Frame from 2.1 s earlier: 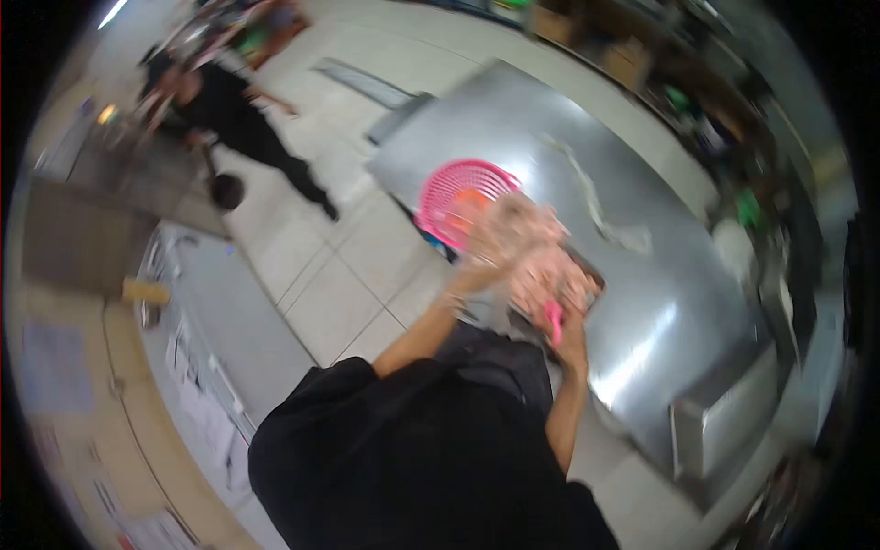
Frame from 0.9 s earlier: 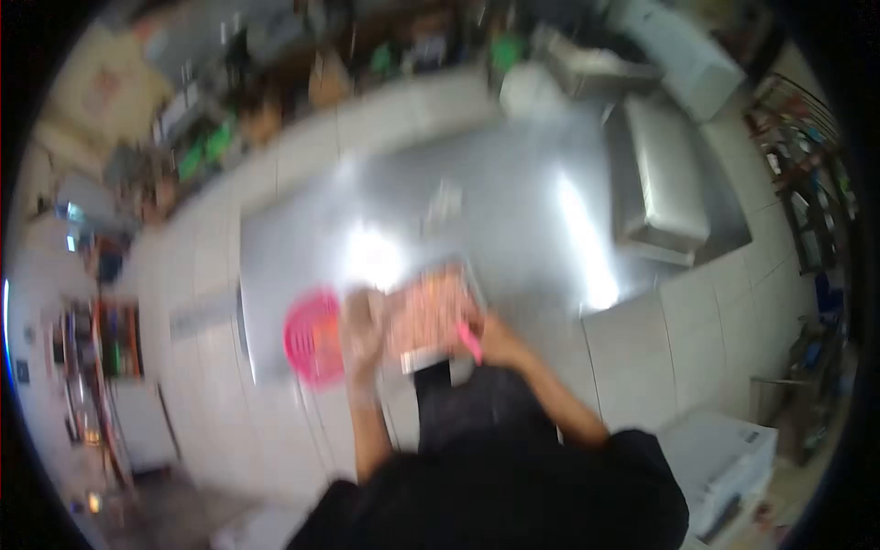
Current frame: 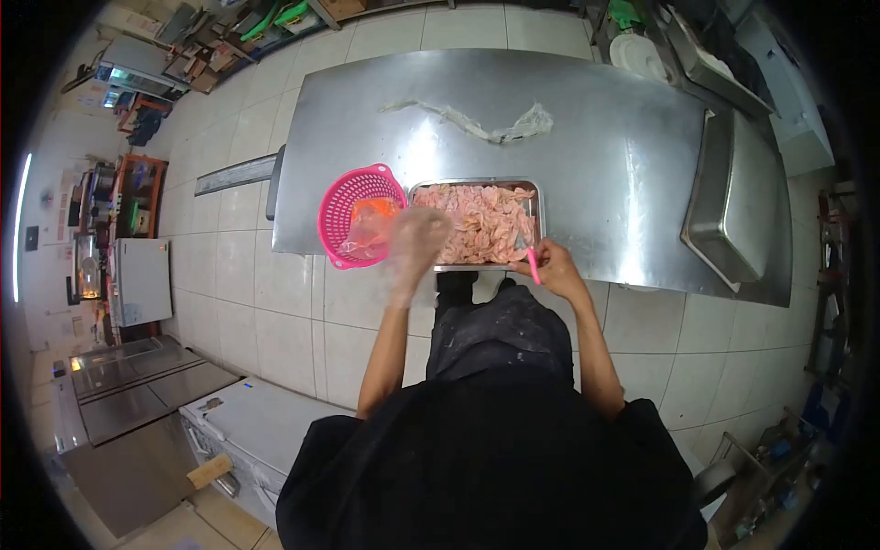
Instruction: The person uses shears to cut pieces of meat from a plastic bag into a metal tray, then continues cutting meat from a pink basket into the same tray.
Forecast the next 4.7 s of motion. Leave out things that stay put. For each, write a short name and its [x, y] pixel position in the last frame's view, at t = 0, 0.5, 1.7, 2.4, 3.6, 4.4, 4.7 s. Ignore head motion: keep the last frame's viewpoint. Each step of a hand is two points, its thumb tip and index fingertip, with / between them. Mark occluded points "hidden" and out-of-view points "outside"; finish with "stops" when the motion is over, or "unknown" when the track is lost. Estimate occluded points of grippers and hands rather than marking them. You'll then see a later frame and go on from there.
pink-handled kitchen shears: [531, 257] [556, 284] [521, 238] [443, 253] [461, 238] [459, 239] [467, 239]
yellowish strip of raw meat: hidden hidden [455, 184] [415, 220] [427, 198] [428, 207] [434, 206]
left hand: [442, 223]/[439, 221] [486, 197]/[489, 190] [430, 173]/[430, 180] [402, 217]/[392, 187] [432, 212]/[431, 200] [439, 220]/[432, 206] [440, 220]/[432, 205]
right hand: [516, 267]/[539, 262] [538, 291]/[562, 293] [500, 252]/[520, 246] [424, 279]/[413, 232] [438, 264]/[453, 249] [459, 254]/[456, 256] [470, 246]/[463, 257]

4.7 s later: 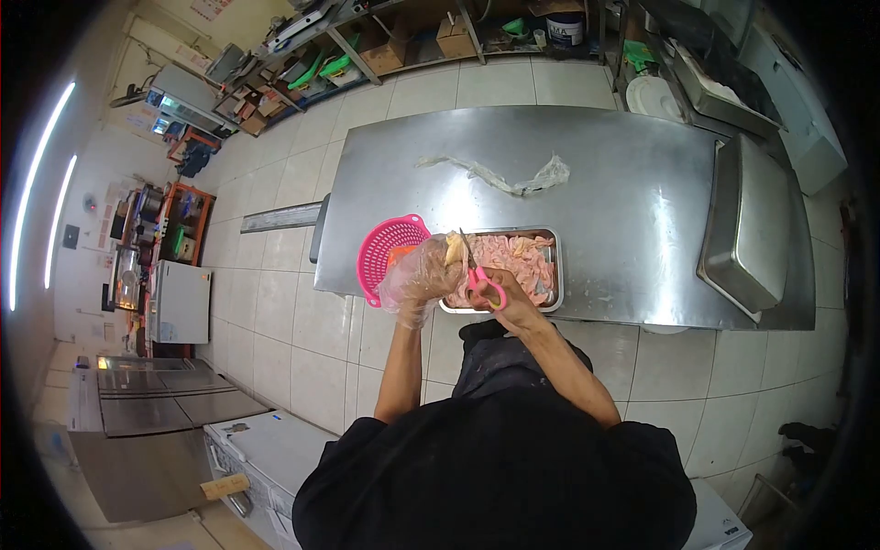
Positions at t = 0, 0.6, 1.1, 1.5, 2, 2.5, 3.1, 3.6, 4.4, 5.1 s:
pink-handled kitchen shears: [476, 274] [494, 260] [506, 246] [521, 237] [533, 233] [540, 229] [549, 230] [670, 235] [602, 245] [564, 342]
yellowish strip of raw meat: [454, 249] [474, 234] [488, 218] [505, 215] [516, 214] [521, 205] [522, 210] hidden hidden hidden
left hand: [459, 261]/[452, 248] [464, 256]/[457, 239] [485, 246]/[473, 234] [497, 238]/[479, 231] [501, 235]/[491, 227] [513, 218]/[505, 216] [514, 228]/[507, 219] [514, 263]/[506, 250] [422, 270]/[415, 268] [421, 280]/[417, 275]
right hand: [477, 278]/[474, 289] [492, 272]/[485, 272] [501, 251]/[494, 260] [514, 245]/[504, 246] [524, 235]/[517, 243] [544, 234]/[532, 245] [548, 238]/[540, 240] [666, 236]/[660, 250] [582, 252]/[600, 237] [546, 340]/[563, 353]

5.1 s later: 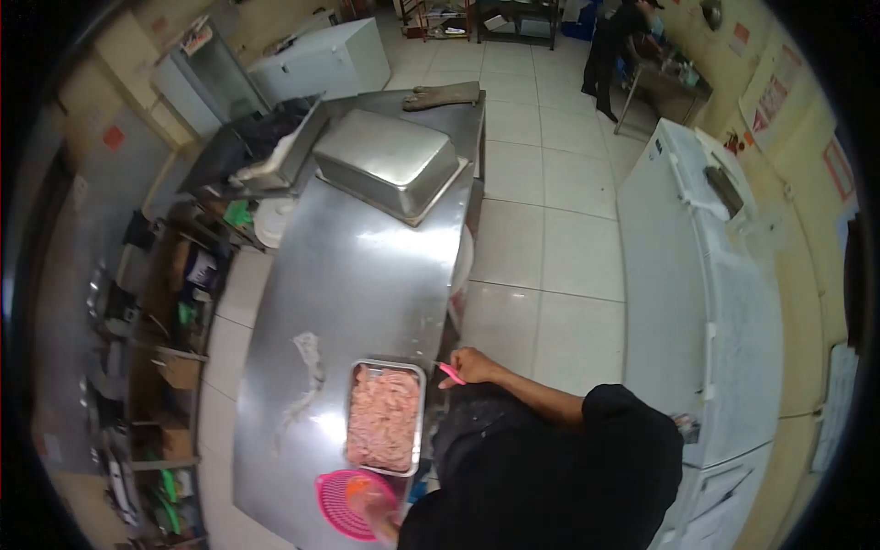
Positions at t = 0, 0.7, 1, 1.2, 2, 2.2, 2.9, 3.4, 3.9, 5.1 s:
pink-handled kitchen shears: [447, 370] [397, 395] [370, 395] [367, 411] [398, 429] [397, 459] [332, 455] [328, 502] [326, 508] [335, 470]
piece of raw pink meat: hidden hidden hidden hidden [335, 540] [323, 543] [289, 483] [271, 498] [283, 507] [311, 471]
left hand: [380, 488]/[376, 491] [372, 504]/[366, 504] [369, 506]/[362, 505] [367, 513]/[359, 512] outside/[335, 548] outside [289, 494]/[286, 501] [288, 507]/[287, 516] [294, 514]/[290, 524] [306, 475]/[300, 455]
right hand: [442, 388]/[459, 372] [395, 414]/[405, 394] [370, 414]/[380, 392] [372, 431]/[378, 405] [405, 447]/[398, 433] [412, 475]/[396, 464] [340, 473]/[334, 460] [345, 522]/[340, 509] [339, 532]/[334, 514] [351, 494]/[342, 471]

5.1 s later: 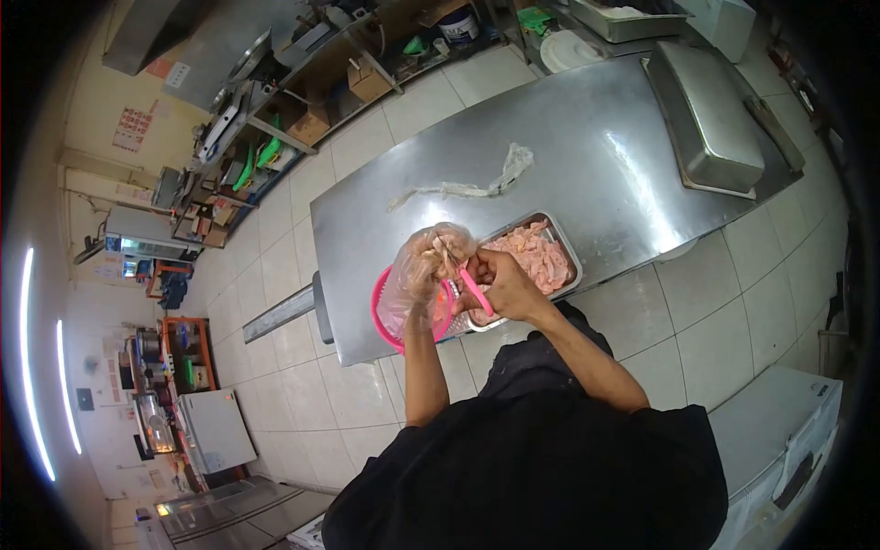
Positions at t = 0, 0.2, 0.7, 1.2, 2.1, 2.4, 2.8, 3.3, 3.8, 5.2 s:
pink-handled kitchen shears: [465, 276] [480, 266] [480, 260] [574, 222] [576, 221] [561, 253] [509, 310] [437, 310] [454, 308] [450, 301]
piece of raw pink meat: [443, 254] [462, 242] [470, 249] [505, 264] hidden hidden hidden hidden hidden hidden
small scrap of raw meat: hidden hidden hidden [557, 210] [567, 198] [535, 226] hidden hidden hidden hidden
piece of raw pink meat: hidden hidden hidden hidden [426, 300] [402, 274] [435, 237] [411, 284] [434, 281] [427, 269]
left hand: [436, 254]/[447, 233] [466, 253]/[468, 238] [472, 271]/[467, 255] [504, 274]/[499, 252] [416, 288]/[404, 276] [396, 264]/[384, 250] [428, 222]/[408, 192] [408, 274]/[394, 254] [436, 283]/[432, 277] [439, 280]/[432, 266]
right hand: [453, 310]/[467, 283] [466, 297]/[484, 282] [469, 274]/[483, 273] [554, 234]/[556, 232] [568, 225]/[593, 215] [558, 253]/[577, 252] [505, 335]/[497, 311] [427, 345]/[430, 313] [442, 329]/[453, 318] [439, 326]/[441, 307]

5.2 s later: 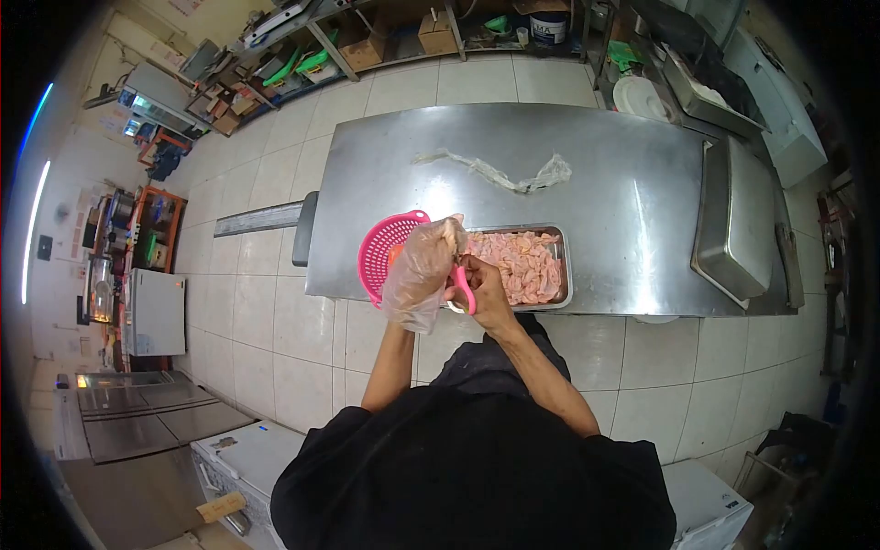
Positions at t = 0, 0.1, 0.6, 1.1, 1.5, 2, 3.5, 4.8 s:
pink-handled kitchen shears: [459, 275] [470, 270] [506, 243] [586, 289] [578, 339] [526, 321] [513, 289] [512, 276]
piece of raw pink meat: [451, 235] [459, 235] [476, 250] hidden hidden hidden hidden hidden
large piece of raw pink meat: hidden hidden hidden hidden hidden hidden [455, 229] [473, 244]
left hand: [458, 251]/[456, 235] [461, 252]/[460, 237] [467, 264]/[473, 244] [505, 268]/[504, 248] [403, 288]/[399, 288] [424, 275]/[425, 270] [446, 226]/[446, 234] [461, 239]/[459, 230]
right hand: [440, 295]/[448, 277] [448, 286]/[454, 274] [496, 245]/[492, 255] [570, 291]/[578, 299] [562, 341]/[582, 348] [512, 334]/[537, 324] [486, 302]/[508, 300] [490, 287]/[507, 298]

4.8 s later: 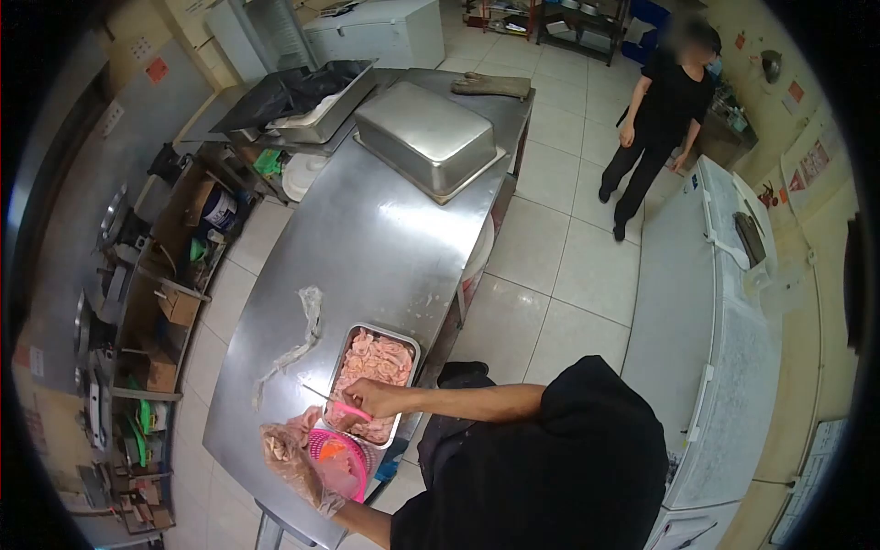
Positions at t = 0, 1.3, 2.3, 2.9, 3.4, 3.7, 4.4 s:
pink-handled kitchen shears: [341, 406] [340, 428] [329, 409] [334, 396] [320, 398] [329, 387] [341, 406]
large piece of raw pink meat: [300, 425] [259, 419] [300, 423] [303, 404] [293, 398] [302, 394] [317, 404]
left hand: [289, 434]/[286, 429] [251, 427]/[237, 426] [294, 414]/[300, 413] [301, 407]/[302, 401] [302, 407]/[300, 398] [304, 402]/[300, 390] [332, 414]/[326, 404]
right hand: [341, 428]/[360, 416] [353, 450]/[333, 440] [323, 421]/[334, 413] [324, 402]/[329, 400] [315, 411]/[321, 404] [323, 396]/[328, 392] [341, 411]/[344, 403]

